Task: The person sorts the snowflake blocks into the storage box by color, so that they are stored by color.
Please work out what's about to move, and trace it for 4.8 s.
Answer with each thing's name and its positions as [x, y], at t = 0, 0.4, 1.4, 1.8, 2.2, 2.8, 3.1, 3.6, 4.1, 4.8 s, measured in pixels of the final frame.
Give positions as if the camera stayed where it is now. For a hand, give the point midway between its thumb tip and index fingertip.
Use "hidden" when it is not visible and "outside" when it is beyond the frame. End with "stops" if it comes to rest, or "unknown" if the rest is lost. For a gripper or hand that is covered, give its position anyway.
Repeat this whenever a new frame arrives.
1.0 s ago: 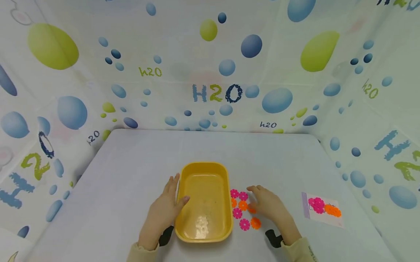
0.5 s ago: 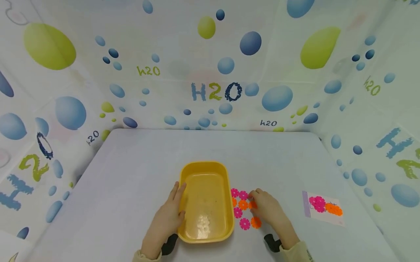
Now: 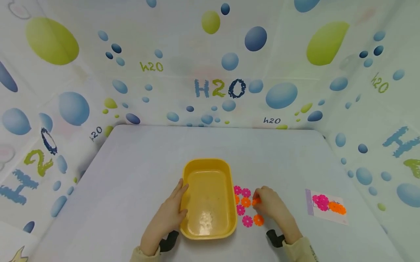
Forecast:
orange snowflake block: [256, 202] [254, 198] [198, 169] [193, 177] stops
right hand: [250, 204] [249, 196] [193, 167] [191, 176] [192, 177] [193, 178] [192, 173] [207, 161] [235, 185] [237, 203]

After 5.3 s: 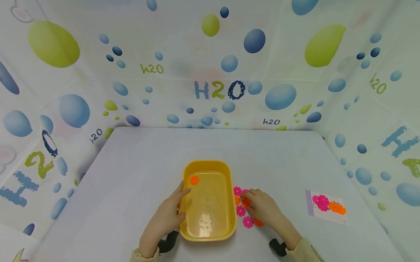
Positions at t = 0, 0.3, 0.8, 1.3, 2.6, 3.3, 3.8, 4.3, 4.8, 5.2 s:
orange snowflake block: [246, 202] [246, 201] [246, 202] [246, 202] [231, 175] [215, 167] [203, 168] [203, 177] stops
right hand: [238, 204] [238, 205] [238, 205] [240, 203] [227, 173] [211, 163] [199, 165] [200, 175] stops

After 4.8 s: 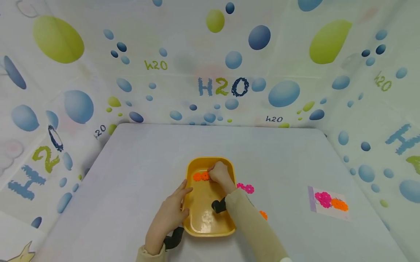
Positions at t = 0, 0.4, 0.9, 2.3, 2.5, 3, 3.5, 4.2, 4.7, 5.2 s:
right hand: [204, 174] [205, 173] [210, 172] [226, 163] [233, 167] [234, 182] [231, 193] [231, 195] [233, 195] [239, 188]

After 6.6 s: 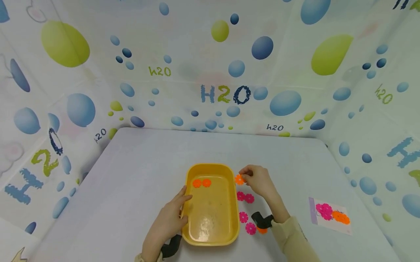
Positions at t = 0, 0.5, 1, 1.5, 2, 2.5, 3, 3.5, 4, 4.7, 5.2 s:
orange snowflake block: [240, 180] [234, 177] [219, 173] [206, 177] [200, 180] [198, 185] [198, 187] [196, 191] stops
right hand: [236, 175] [229, 172] [215, 170] [202, 172] [196, 177] [196, 181] [195, 183] [196, 186] [195, 188] [203, 177] [225, 179]

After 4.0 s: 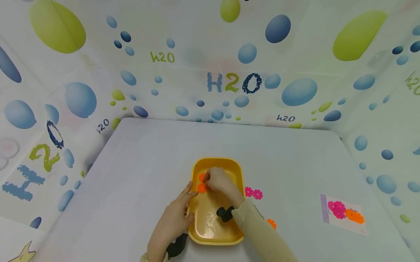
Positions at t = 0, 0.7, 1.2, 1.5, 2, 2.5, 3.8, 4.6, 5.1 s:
orange snowflake block: [272, 224] [272, 224] [272, 224] [272, 224] [272, 224] [272, 224] [270, 222] [269, 209] [253, 183]
right hand: [201, 184] [209, 174] [232, 176] [244, 187] [255, 211] [259, 224] [264, 224] [262, 206] [247, 180]

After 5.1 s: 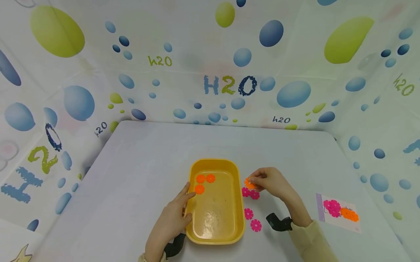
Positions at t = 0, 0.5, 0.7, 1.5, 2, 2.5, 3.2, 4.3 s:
orange snowflake block: [250, 183] [226, 170] [219, 169] [212, 181] [210, 188] stops
right hand: [244, 180] [222, 166] [215, 165] [210, 179] [209, 185] [208, 187] [208, 188] [214, 180]

